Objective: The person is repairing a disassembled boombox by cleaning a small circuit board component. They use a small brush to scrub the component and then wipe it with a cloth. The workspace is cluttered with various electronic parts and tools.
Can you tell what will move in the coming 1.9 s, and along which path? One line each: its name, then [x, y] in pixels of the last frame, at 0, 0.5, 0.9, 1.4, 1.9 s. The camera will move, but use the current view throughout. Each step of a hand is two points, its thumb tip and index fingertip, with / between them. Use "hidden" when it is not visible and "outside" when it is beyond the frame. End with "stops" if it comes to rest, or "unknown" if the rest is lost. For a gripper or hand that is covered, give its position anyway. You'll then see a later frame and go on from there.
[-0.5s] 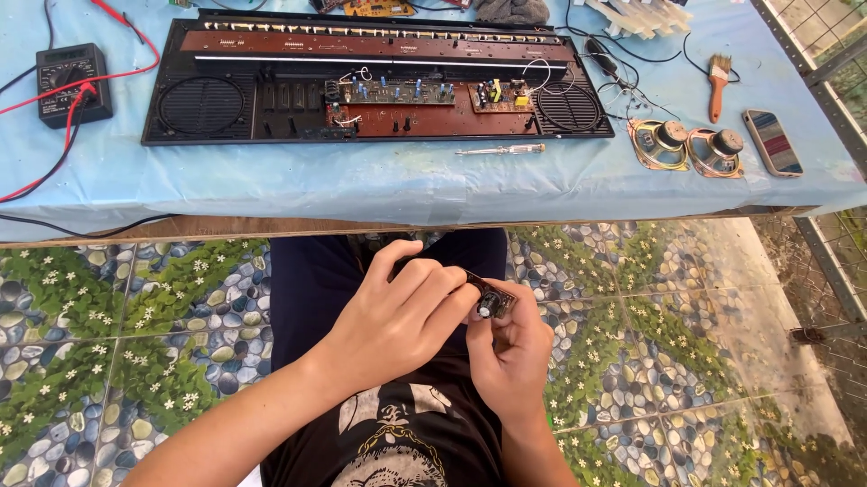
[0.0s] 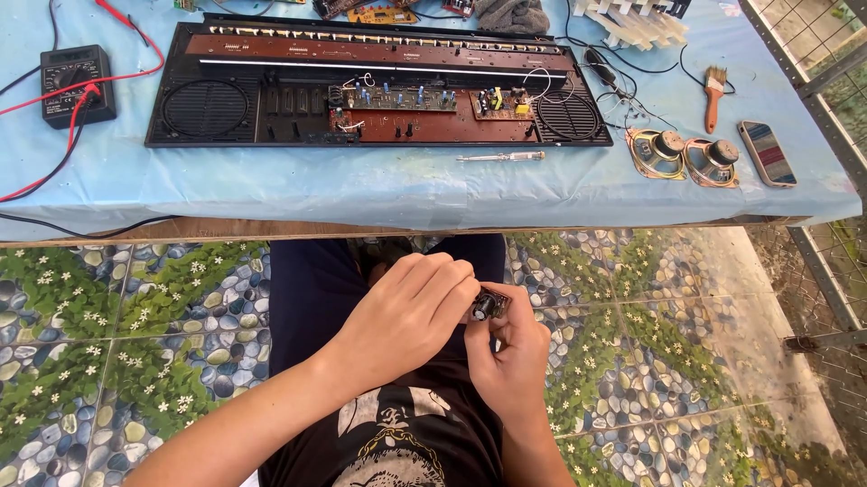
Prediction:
left hand: [456, 301]/[470, 276] [457, 302]/[466, 280] [463, 292]/[468, 281] [473, 306]/[481, 289] [479, 323]/[487, 306]

